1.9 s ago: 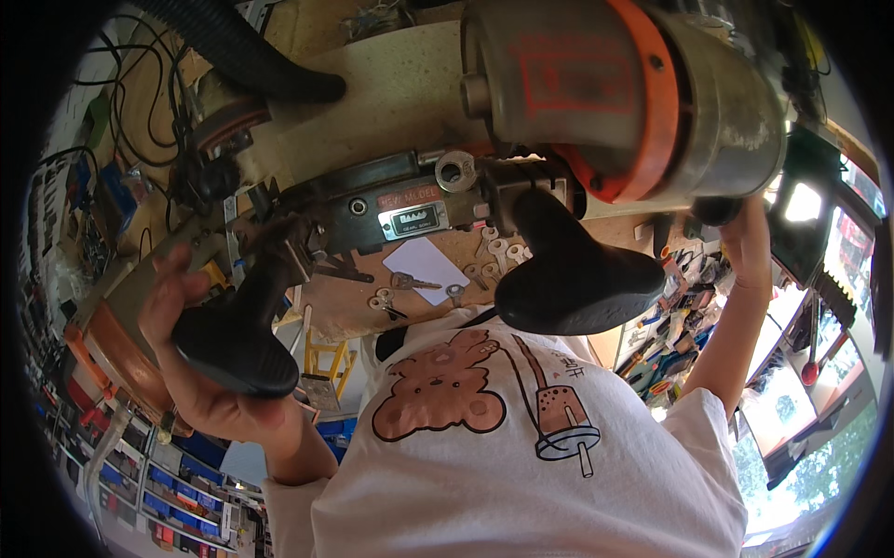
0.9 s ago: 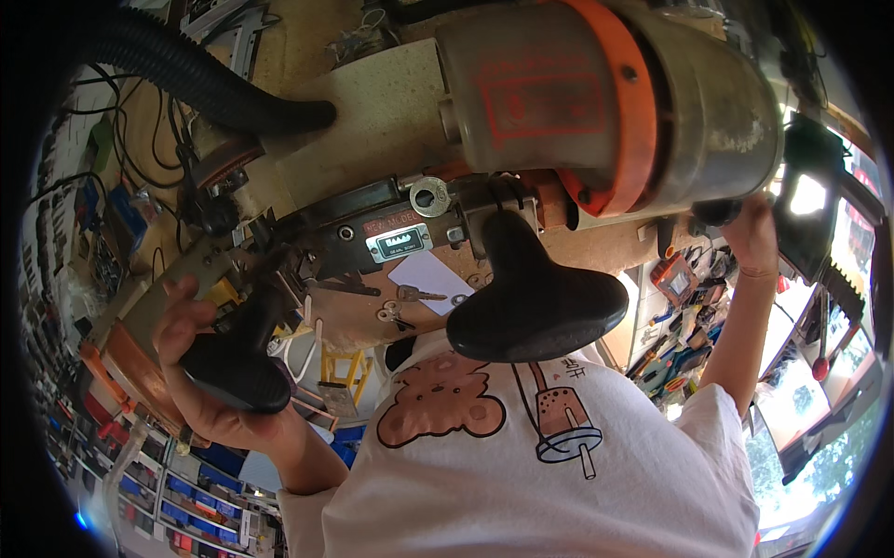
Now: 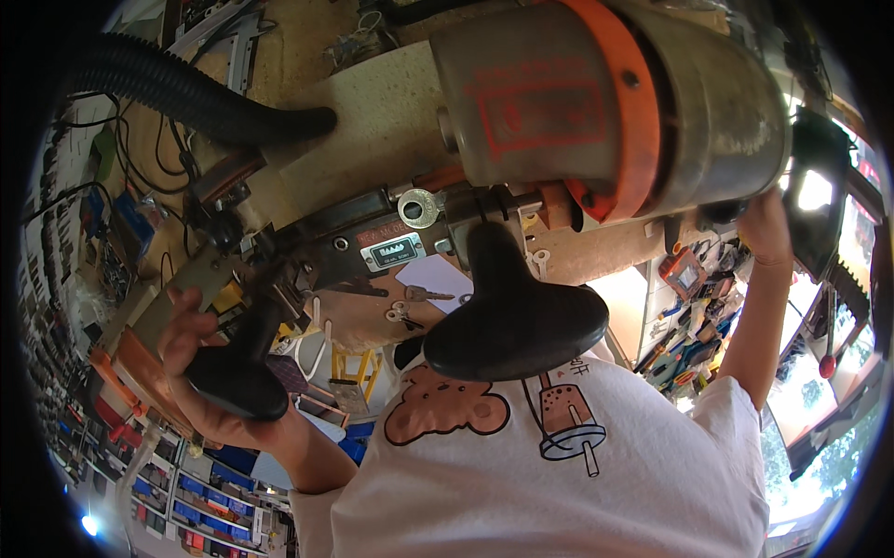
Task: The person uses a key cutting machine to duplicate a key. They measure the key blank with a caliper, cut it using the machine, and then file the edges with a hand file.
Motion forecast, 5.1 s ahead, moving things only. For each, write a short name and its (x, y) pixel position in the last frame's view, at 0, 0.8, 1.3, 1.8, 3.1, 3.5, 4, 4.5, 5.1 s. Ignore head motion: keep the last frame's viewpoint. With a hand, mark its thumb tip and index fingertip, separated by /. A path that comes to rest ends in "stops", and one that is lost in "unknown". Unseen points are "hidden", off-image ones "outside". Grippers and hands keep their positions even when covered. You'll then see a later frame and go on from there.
key cutting machine carriage with black handles: (388, 243) (380, 243) (379, 241) (395, 244) (336, 222) (336, 222) (336, 222) hidden hidden
round-headed metal key: (420, 208) (420, 208) (420, 208) (420, 208) hidden (569, 433) (612, 396) (628, 422) (586, 457)
orange and black pliers: hidden hidden hidden hidden (660, 362) (660, 362) (656, 332) (643, 405) (586, 443)
left hand: (268, 450)/(168, 318) (263, 449)/(180, 330) (321, 445)/(218, 368) (384, 409)/(321, 404) (508, 411)/(507, 398) (579, 433)/(577, 422) (611, 409)/(611, 404) (624, 430)/(621, 430) (581, 462)/(577, 461)
right hand: (760, 169)/(730, 144) (747, 164)/(726, 149) (660, 273)/(665, 273) (474, 252)/(485, 235) (560, 457)/(562, 438) (580, 449)/(584, 439) (639, 340)/(660, 337) (632, 413)/(633, 397) (575, 457)/(574, 441)

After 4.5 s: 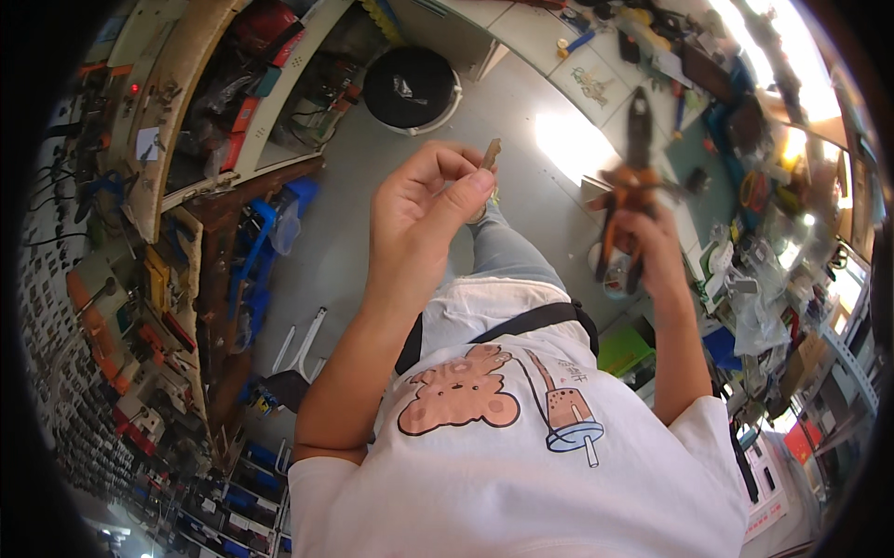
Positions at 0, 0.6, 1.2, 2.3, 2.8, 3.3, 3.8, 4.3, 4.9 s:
round-headed metal key: (487, 160) (379, 276) (367, 297) (374, 298) (362, 309) (354, 324) (362, 346) (356, 339) (347, 331)
orange and black pliers: (633, 184) (424, 281) (408, 305) (412, 308) (393, 325) (366, 302) (327, 364) (388, 351) (392, 340)
left hand: (480, 180)/(480, 188) (365, 309)/(363, 311) (355, 328)/(354, 328) (365, 329)/(361, 329) (357, 327)/(356, 333) (345, 337)/(353, 343) (342, 370)/(365, 358) (336, 368)/(355, 368) (327, 359)/(351, 354)
right hand: (624, 215)/(606, 187) (453, 338)/(429, 294) (440, 356)/(421, 317) (442, 355)/(427, 322) (424, 367)/(405, 335) (388, 329)/(384, 302) (352, 361)/(344, 320) (413, 386)/(395, 361) (411, 382)/(400, 359)

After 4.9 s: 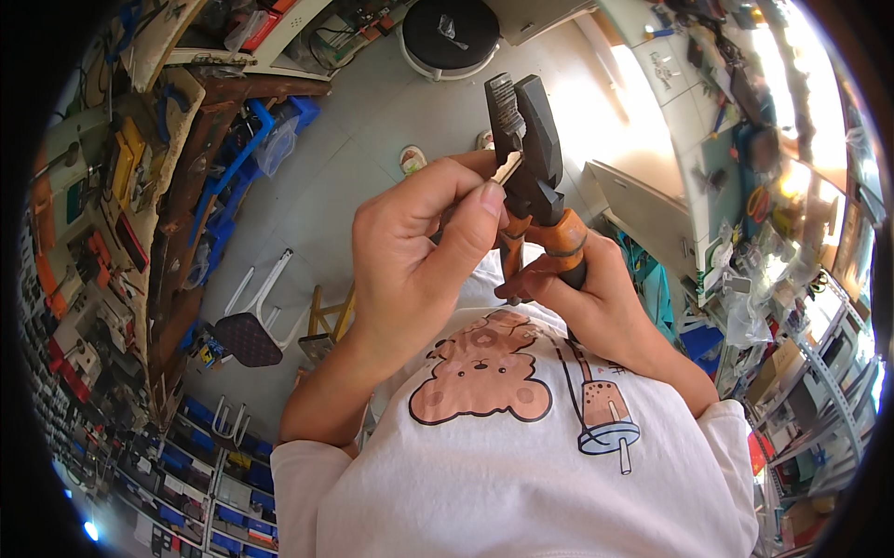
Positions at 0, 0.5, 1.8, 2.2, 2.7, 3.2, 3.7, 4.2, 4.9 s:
round-headed metal key: (504, 172) (500, 165) (684, 118) (643, 37) (276, 20) hidden outside hidden hidden
orange and black pliers: (538, 209) (528, 207) (674, 204) (691, 120) (699, 129) stops
left hand: (493, 191)/(506, 203) (490, 183)/(497, 201) (680, 119)/(674, 124) (636, 47)/(630, 51) (264, 42)/(274, 31) unknown
right hand: (534, 279)/(518, 249) (518, 277)/(496, 229) (665, 210)/(672, 208) (672, 127)/(689, 117) outside unknown

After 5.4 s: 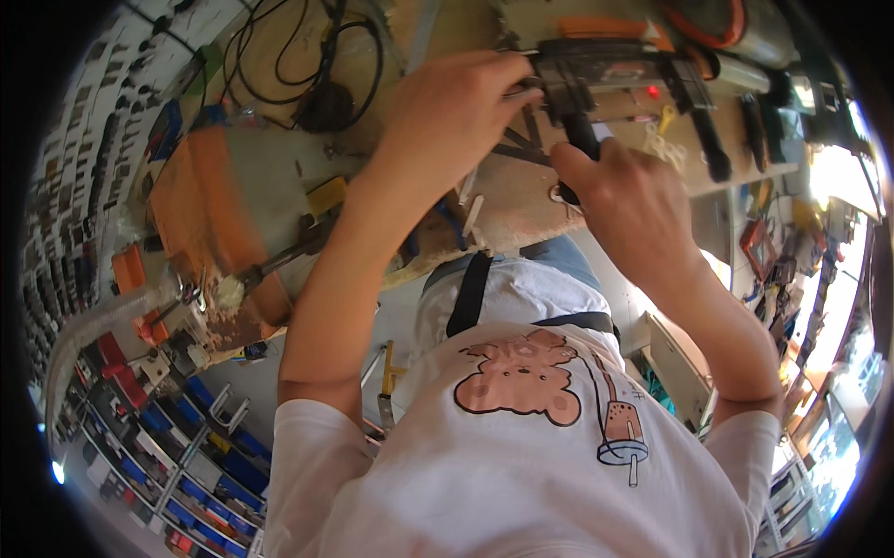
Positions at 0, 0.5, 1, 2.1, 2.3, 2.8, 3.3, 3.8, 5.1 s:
steel vernier caliper: (422, 31) (422, 31) (429, 37) (741, 341) (697, 384) (722, 316) (713, 293) (713, 294) (713, 300)
key with ring and blue strap: (520, 86) (290, 172) (360, 258) (664, 368) (681, 368) (709, 327) (713, 294) (714, 294) (708, 304)
left hand: (531, 94)/(520, 75) (263, 175)/(295, 165) (323, 289)/(346, 277) (673, 425)/(678, 411) (692, 418)/(692, 402) (730, 358)/(727, 347) (738, 308)/(734, 305) (740, 309)/(738, 302) (731, 320)/(732, 314)
right hand: (580, 181)/(579, 167) (416, 268)/(414, 235) (380, 154)/(372, 161) (697, 430)/(711, 409) (680, 429)/(690, 412) (722, 357)/(710, 347) (721, 326)/(702, 322) (724, 329)/(705, 324) (718, 343)/(711, 332)

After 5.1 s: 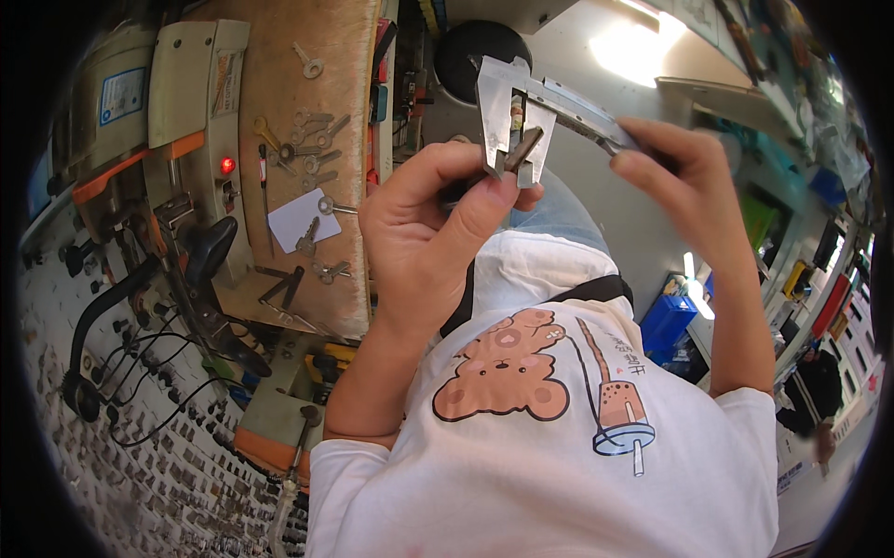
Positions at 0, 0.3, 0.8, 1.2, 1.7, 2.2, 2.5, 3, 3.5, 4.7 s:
round-headed metal key: (307, 63) (307, 63) (307, 63) (307, 63) (307, 63) (307, 63) (307, 73) (358, 13) (445, 2) (544, 40)
steel vernier caliper: (552, 106) (555, 115) (582, 119) (600, 139) (593, 128) (611, 51) (585, 41) (566, 10) (554, 17) (565, 42)
key with ring and blue strap: (514, 158) (524, 181) (511, 232) (526, 259) (524, 247) (279, 104) (301, 94) (336, 48) (401, 39) (471, 65)
left hand: (505, 186)/(510, 164) (513, 202)/(522, 186) (514, 238)/(514, 215) (531, 264)/(528, 237) (524, 257)/(530, 239) (302, 65)/(315, 88) (316, 71)/(295, 89) (380, 18)/(363, 30) (455, 18)/(428, 18) (510, 51)/(517, 45)
right hand: (610, 164)/(608, 137) (613, 172)/(606, 138) (639, 187)/(654, 118) (660, 204)/(676, 123) (654, 190)/(664, 112) (641, 109)/(640, 72) (625, 85)/(619, 51) (615, 52)/(606, 34) (607, 62)/(601, 46) (620, 86)/(607, 90)

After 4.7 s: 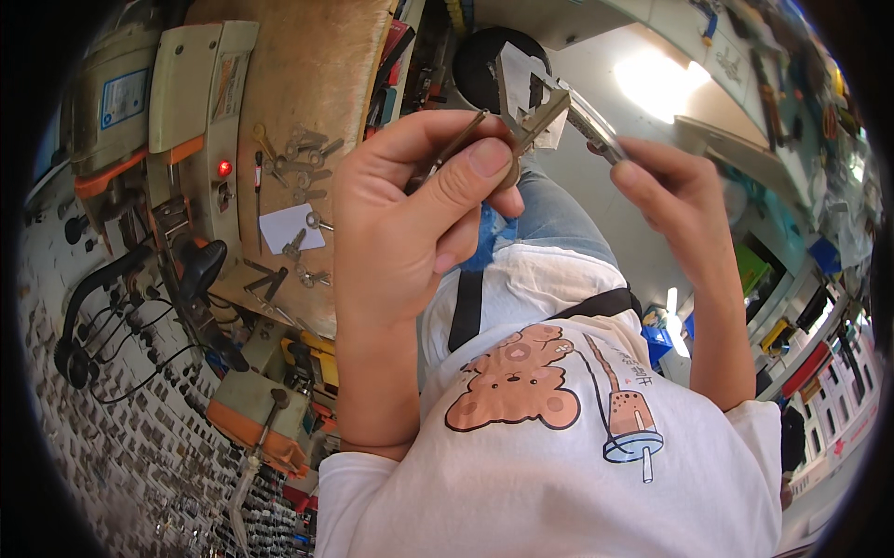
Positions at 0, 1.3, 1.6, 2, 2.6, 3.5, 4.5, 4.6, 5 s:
round-headed metal key: (534, 128) (530, 307) (532, 313) (540, 299) (360, 242) (249, 292) (249, 339) (250, 340) (285, 370)
steel vernier caliper: (570, 105) (595, 162) (595, 169) (600, 159) (545, 47) outside outside (318, 25) hidden
key with ring and blue strap: (450, 151) (496, 302) (497, 308) (500, 303) (340, 295) (252, 323) (270, 365) (273, 367) (309, 395)
left hand: (491, 144)/(504, 128) (520, 278)/(504, 275) (528, 292)/(510, 287) (531, 293)/(517, 279) (360, 269)/(366, 244) (255, 312)/(260, 279) (264, 357)/(250, 335) (267, 357)/(253, 338) (298, 398)/(283, 366)
right hand: (612, 170)/(603, 158) (674, 244)/(703, 151) (673, 249)/(701, 153) (672, 237)/(691, 154) (526, 79)/(519, 38) (423, 20)/outside outside outside (279, 366)/(263, 358)

